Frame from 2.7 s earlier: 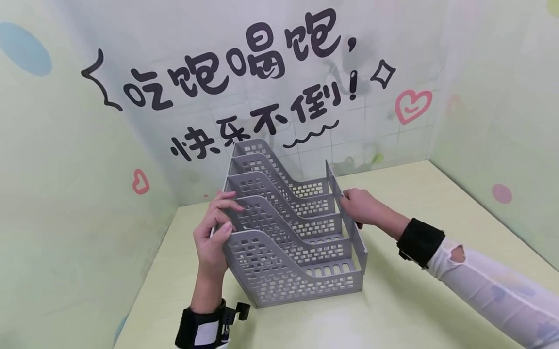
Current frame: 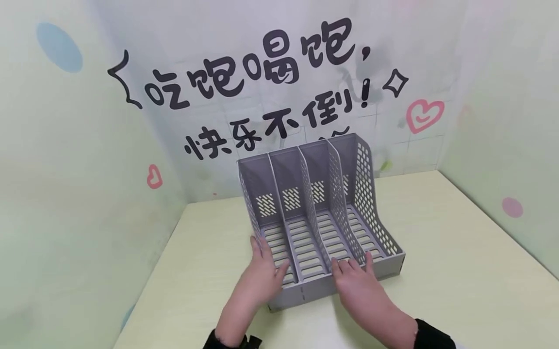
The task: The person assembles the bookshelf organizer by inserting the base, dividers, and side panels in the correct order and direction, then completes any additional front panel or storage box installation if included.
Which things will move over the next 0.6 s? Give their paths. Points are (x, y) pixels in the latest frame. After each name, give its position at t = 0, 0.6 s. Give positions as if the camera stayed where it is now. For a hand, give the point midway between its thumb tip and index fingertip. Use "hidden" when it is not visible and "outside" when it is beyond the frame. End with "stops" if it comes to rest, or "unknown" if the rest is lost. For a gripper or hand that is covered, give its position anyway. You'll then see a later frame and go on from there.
gray slotted file organizer: (316, 219) (318, 193)
gray plastic front panel strip: (339, 282) (328, 246)
left hand: (265, 243) (269, 221)
right hand: (333, 270) (322, 238)

